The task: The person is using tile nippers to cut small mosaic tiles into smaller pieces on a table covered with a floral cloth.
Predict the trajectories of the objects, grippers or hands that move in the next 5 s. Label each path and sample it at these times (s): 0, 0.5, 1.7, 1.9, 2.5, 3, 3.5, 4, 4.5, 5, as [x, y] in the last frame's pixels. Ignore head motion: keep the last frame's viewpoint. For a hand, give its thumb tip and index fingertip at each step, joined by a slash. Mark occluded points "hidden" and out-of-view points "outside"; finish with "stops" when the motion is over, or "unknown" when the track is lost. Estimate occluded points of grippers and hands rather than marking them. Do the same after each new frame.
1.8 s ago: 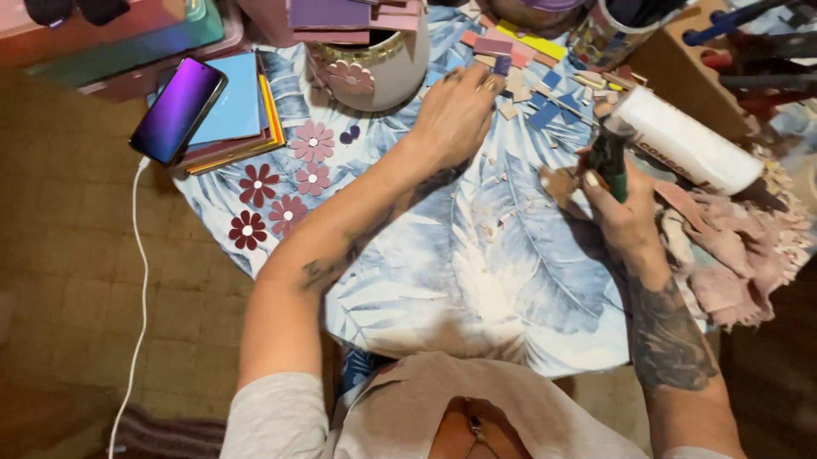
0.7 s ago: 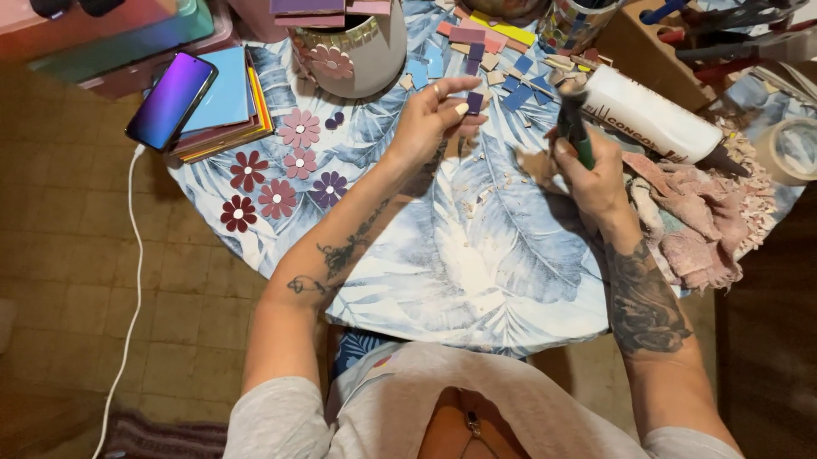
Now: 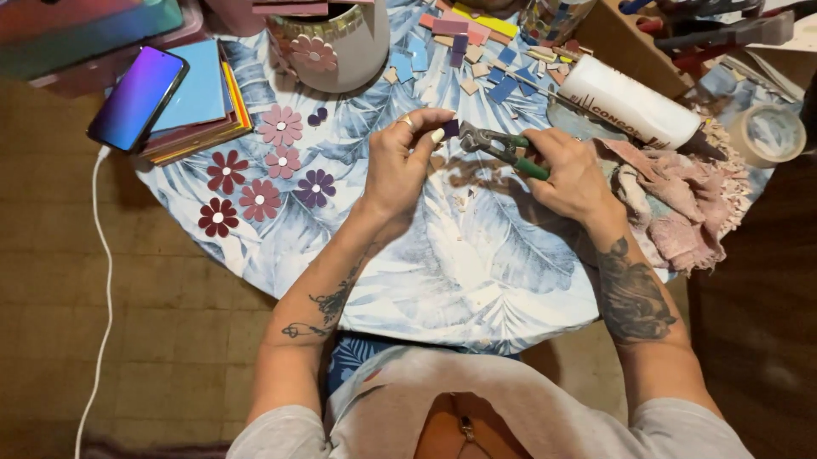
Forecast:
small dark purple tile: [451, 129] [451, 134] [450, 144] [452, 146] [449, 143] [451, 144] [448, 146] [447, 146] [451, 150] [454, 146]
left hand: [434, 134]/[450, 113] [436, 139]/[451, 122] [443, 145]/[451, 139] [445, 149]/[453, 140] [446, 147]/[448, 134] [447, 144]/[449, 133] [441, 147]/[448, 136] [440, 144]/[446, 133] [442, 148]/[451, 136] [451, 148]/[454, 132]
right hand: [529, 177]/[522, 136] [526, 178]/[519, 137] [528, 179]/[520, 146] [527, 176]/[519, 153] [524, 179]/[518, 139] [520, 166]/[519, 151] [511, 169]/[511, 147] [513, 171]/[514, 143] [511, 169]/[517, 141] [514, 167]/[518, 151]

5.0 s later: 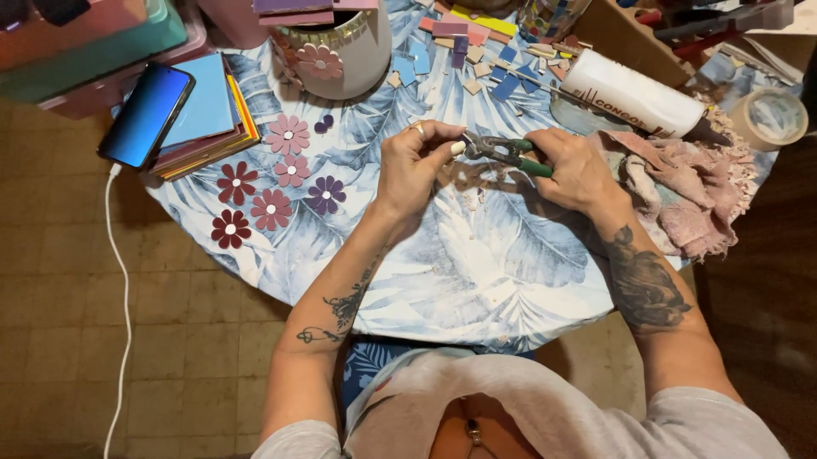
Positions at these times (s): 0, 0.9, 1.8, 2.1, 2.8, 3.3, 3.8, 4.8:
left hand: [461, 147]/[464, 130] [455, 147]/[464, 133] [449, 150]/[463, 138] [453, 148]/[462, 125] [453, 147]/[451, 138] [457, 151]/[455, 145] [455, 150]/[456, 141] [455, 146]/[459, 131]

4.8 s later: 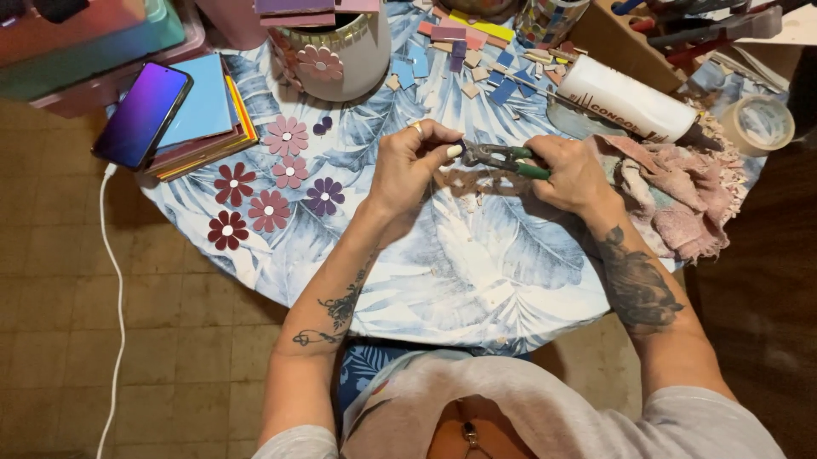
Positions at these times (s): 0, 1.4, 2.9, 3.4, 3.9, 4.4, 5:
left hand: [458, 149]/[461, 135] [451, 153]/[465, 144] [460, 147]/[460, 161] stops

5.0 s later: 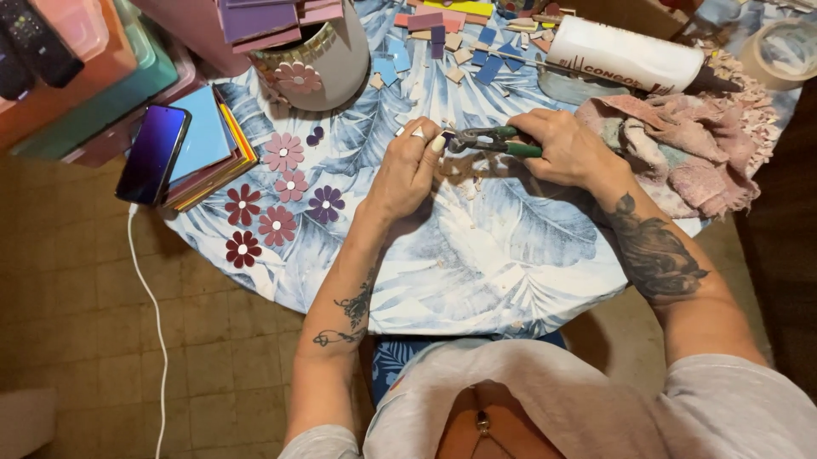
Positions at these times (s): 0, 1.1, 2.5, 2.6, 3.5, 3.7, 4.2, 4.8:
small dark purple tile: [447, 138] [446, 136] [447, 142] [445, 143] [447, 143] [447, 143] [443, 134] [432, 130]
left hand: [439, 138]/[440, 152] [438, 136]/[440, 150] [442, 141]/[438, 156] [442, 141]/[439, 155] [442, 141]/[440, 155] [443, 141]/[440, 154] [437, 133]/[440, 152] [423, 130]/[429, 153]

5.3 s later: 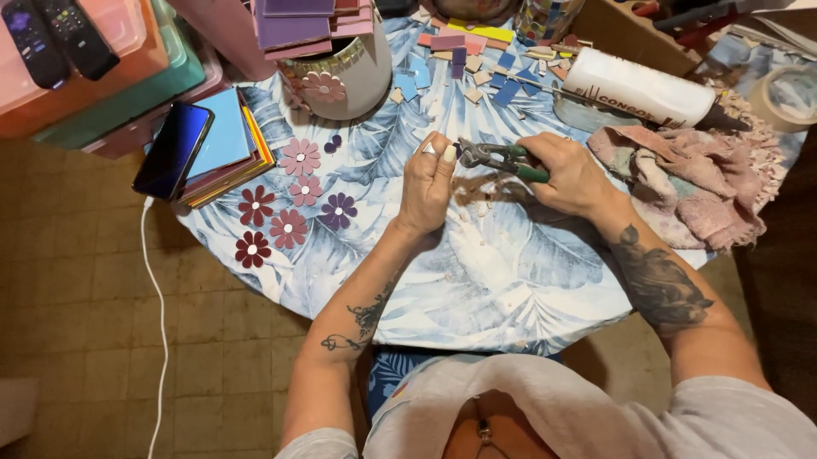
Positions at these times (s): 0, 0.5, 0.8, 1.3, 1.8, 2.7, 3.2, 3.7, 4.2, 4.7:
green-handled tile nippers: [499, 158] [500, 160] [500, 160] [498, 161] [499, 163] [499, 167] [503, 168] [499, 168] [501, 169] [538, 139]
small dark purple tile: [457, 149] [463, 155] [462, 153] [463, 154] [465, 157] [467, 162] [468, 164] [465, 166] [465, 167] hidden
left hand: [447, 149]/[452, 168] [457, 152]/[455, 173] [455, 151]/[455, 171] [455, 152]/[455, 172] [460, 153]/[458, 172] [463, 158]/[454, 176] [463, 161]/[457, 178] [463, 165]/[452, 179] [462, 164]/[453, 181] [453, 151]/[445, 170]
right hand: [522, 173]/[516, 152] [526, 171]/[521, 147] [529, 176]/[520, 147] [525, 174]/[520, 154] [525, 173]/[520, 148] [525, 177]/[522, 151] [525, 172]/[539, 170] [531, 183]/[520, 150] [527, 178]/[518, 154] [527, 157]/[521, 141]

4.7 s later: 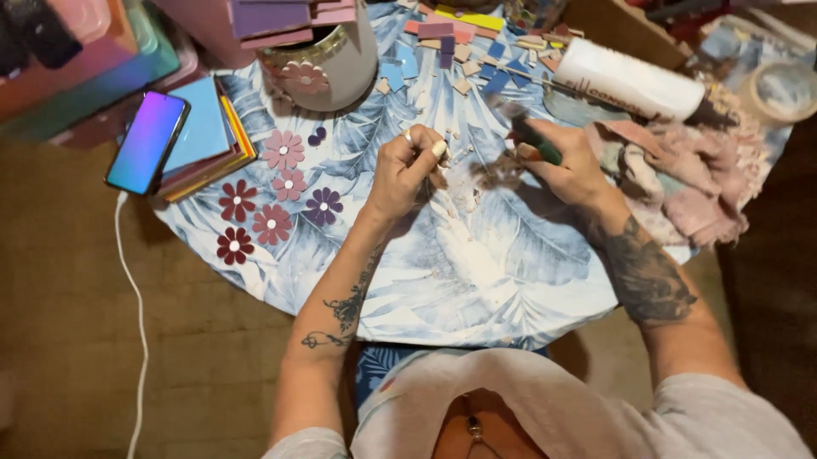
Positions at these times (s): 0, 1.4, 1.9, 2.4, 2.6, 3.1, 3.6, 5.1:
green-handled tile nippers: [529, 134] [549, 104] [549, 102] [548, 104] stops
small dark purple tile: hidden [426, 124] [405, 122] [405, 122] [405, 121] [402, 116] hidden [326, 156]
left hand: [441, 147]/[433, 166] [417, 132]/[418, 109] [405, 130]/[407, 104] [405, 127]/[406, 108] [405, 127]/[406, 108] [395, 128]/[396, 108] [344, 149]/[354, 139] [308, 169]/[309, 159]
right hand: [517, 153]/[511, 136] [532, 136]/[509, 127] [533, 139]/[511, 127] [530, 142]/[510, 128] [527, 143]/[508, 128] [529, 146]/[509, 130] [529, 148]/[511, 131] [521, 152]/[506, 131]

